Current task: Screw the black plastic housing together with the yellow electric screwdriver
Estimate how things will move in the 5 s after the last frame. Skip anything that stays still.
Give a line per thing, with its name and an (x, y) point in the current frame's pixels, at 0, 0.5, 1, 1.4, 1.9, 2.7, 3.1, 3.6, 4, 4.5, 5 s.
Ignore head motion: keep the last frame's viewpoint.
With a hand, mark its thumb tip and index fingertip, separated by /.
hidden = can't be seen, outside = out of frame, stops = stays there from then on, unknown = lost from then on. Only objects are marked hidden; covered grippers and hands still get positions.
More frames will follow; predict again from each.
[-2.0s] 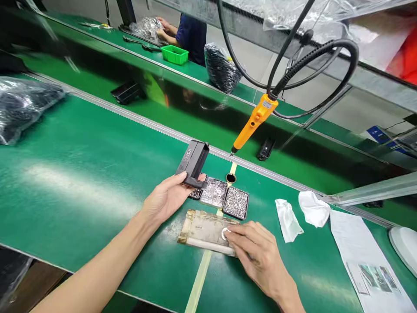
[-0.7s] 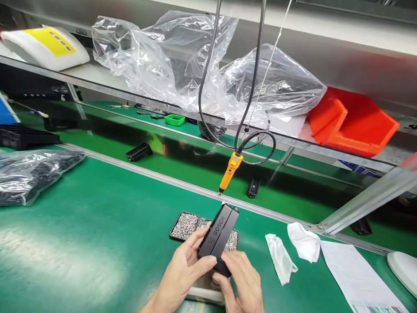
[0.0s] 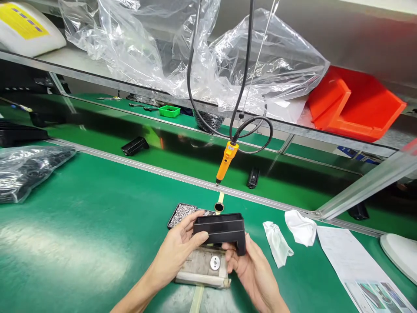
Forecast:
black plastic housing: (220, 231) (222, 249) (216, 262) stops
left hand: (207, 228)/(206, 211) (209, 257)/(209, 224) (199, 273)/(205, 238) (196, 268)/(206, 238) (199, 269)/(209, 239) (208, 217)/(207, 222) (208, 217)/(204, 221) (213, 252)/(213, 262) (202, 256)/(210, 260) (204, 289)/(220, 264) (187, 216)/(189, 216)
right hand: (247, 235)/(230, 235) (237, 260)/(243, 230) (234, 274)/(233, 247) (234, 281)/(231, 247) (236, 278)/(232, 250) (241, 267)/(234, 245) (241, 266)/(233, 247) (240, 265)/(232, 246) (240, 265)/(232, 246) (242, 264)/(232, 247) (251, 252)/(240, 241)

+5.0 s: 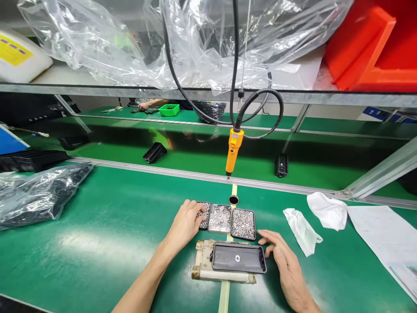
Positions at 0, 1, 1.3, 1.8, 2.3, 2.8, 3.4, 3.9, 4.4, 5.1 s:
yellow electric screwdriver: (233, 150) (250, 170) (251, 178) (242, 181) (243, 180) (252, 168) (241, 172) stops
left hand: (203, 213)/(205, 213) (216, 219)/(215, 213) (220, 226)/(219, 213) (216, 227)/(220, 212) (220, 228)/(221, 211) (230, 255)/(229, 227) (236, 273)/(238, 238) (235, 275)/(237, 238) (236, 281)/(239, 241) (235, 289)/(238, 242)
right hand: (275, 245)/(262, 234) (236, 169)/(240, 159) (230, 175)/(232, 183) (220, 182)/(225, 190) (219, 181)/(224, 189) (235, 164)/(241, 169) (228, 167)/(234, 173) stops

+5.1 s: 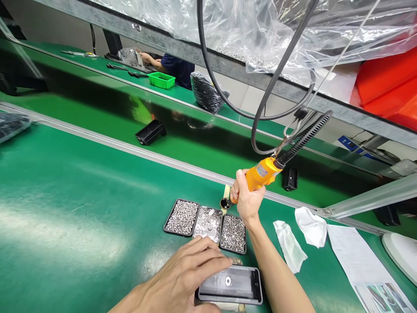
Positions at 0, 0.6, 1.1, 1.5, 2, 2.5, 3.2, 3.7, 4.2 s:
black plastic housing: (229, 284) (229, 285) (229, 284) (228, 285) (229, 279) (231, 269) (225, 243) (228, 244) (223, 248)
yellow electric screwdriver: (255, 178) (350, 275) (304, 282) (293, 303) hidden (318, 178) stops
white wiping cloth: (290, 246) (290, 246) (290, 246) (290, 246) (289, 242) (288, 239) (245, 251) (242, 254) (300, 280)
left hand: outside/(235, 266) outside/(234, 263) outside/(234, 267) outside/(233, 270) outside/(232, 270) (243, 288)/(237, 257) (225, 237)/(234, 230) (222, 240)/(233, 232) (219, 234)/(239, 251)
right hand: (239, 171)/(241, 177) (295, 231)/(293, 248) (262, 247)/(259, 254) (255, 264)/(257, 284) (331, 237)/(323, 251) (292, 239)/(290, 228) (238, 281)/(231, 255) (238, 286)/(231, 262) (309, 289)/(299, 271)

